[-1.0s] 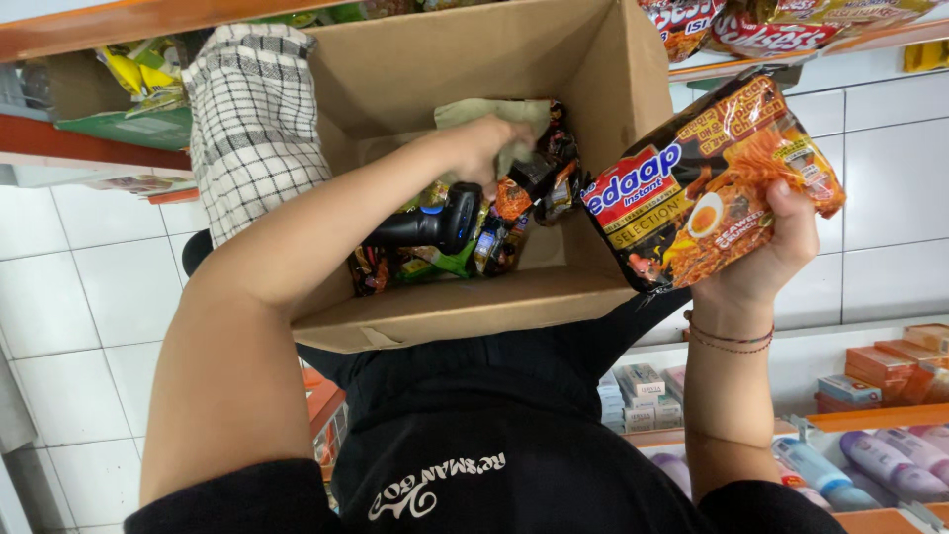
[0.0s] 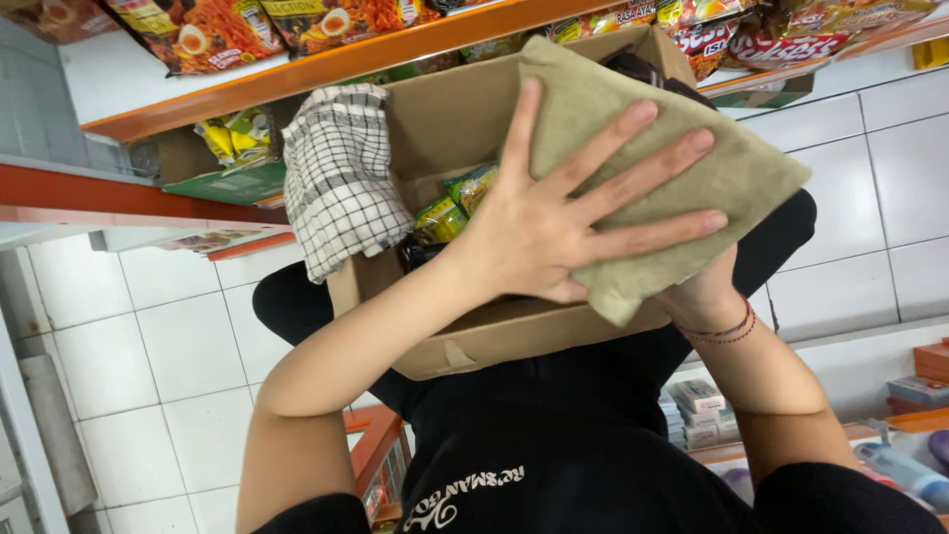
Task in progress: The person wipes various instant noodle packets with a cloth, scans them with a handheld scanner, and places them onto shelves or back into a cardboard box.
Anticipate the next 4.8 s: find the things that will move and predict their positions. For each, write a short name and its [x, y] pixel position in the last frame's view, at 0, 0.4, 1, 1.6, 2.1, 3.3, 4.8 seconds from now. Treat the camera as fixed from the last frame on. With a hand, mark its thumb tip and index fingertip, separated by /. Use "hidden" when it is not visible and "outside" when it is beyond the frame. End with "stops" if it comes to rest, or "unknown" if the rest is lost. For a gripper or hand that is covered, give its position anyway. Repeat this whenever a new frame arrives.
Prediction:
black and orange instant noodle packet: [652, 74] [616, 61] [681, 115] [624, 106] [615, 121] [785, 186] [531, 209]
olive green cloth: [645, 171] [601, 173] [522, 217] [521, 231] [555, 215] [598, 225] [559, 220]
black and white checkered cloth: [341, 178] [341, 178] [341, 178] [341, 178] [341, 178] [341, 178] [432, 202]
left hand: [641, 264]/[713, 205] [641, 237]/[671, 163] [529, 287]/[554, 232] [535, 268]/[500, 191] [571, 258]/[615, 228] [569, 260]/[612, 241] [471, 320]/[382, 199]
right hand: [721, 192]/[678, 135] [700, 165]/[643, 102] [847, 122]/[752, 54] [632, 174]/[641, 68] [705, 167]/[629, 123] [912, 189]/[851, 153] [543, 211]/[485, 169]

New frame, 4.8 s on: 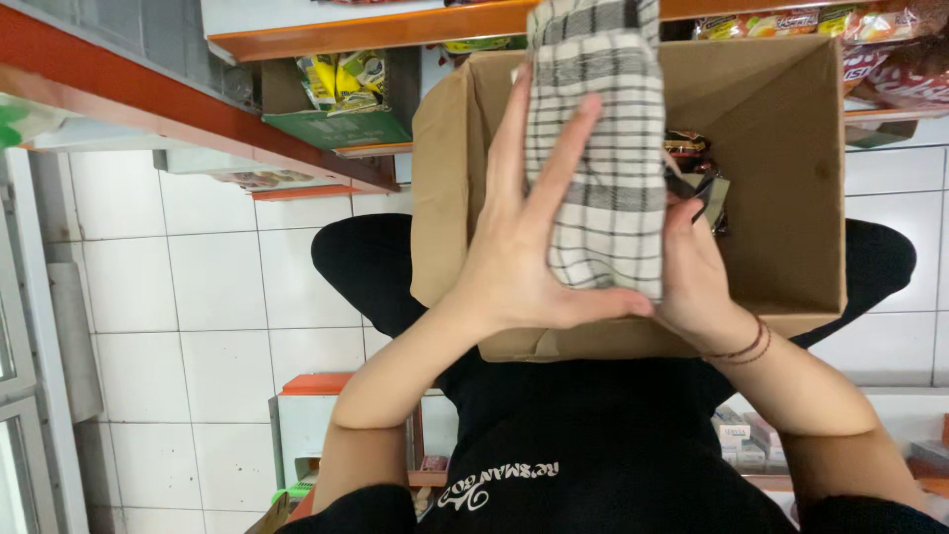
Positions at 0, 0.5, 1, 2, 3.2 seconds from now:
black and orange instant noodle packet: [685, 184] [707, 162] [731, 137] [754, 106] [595, 160]
black and white checkered cloth: [596, 156] [627, 150] [542, 208] [697, 237] [463, 159]
left hand: [625, 280]/[579, 134] [635, 256]/[652, 188] [525, 279]/[553, 159] [652, 286]/[748, 291] [485, 241]/[482, 176]
right hand: [708, 187]/[637, 137] [773, 145]/[695, 96] [855, 160]/[796, 101] [754, 194]/[690, 158] [662, 156]/[609, 127]

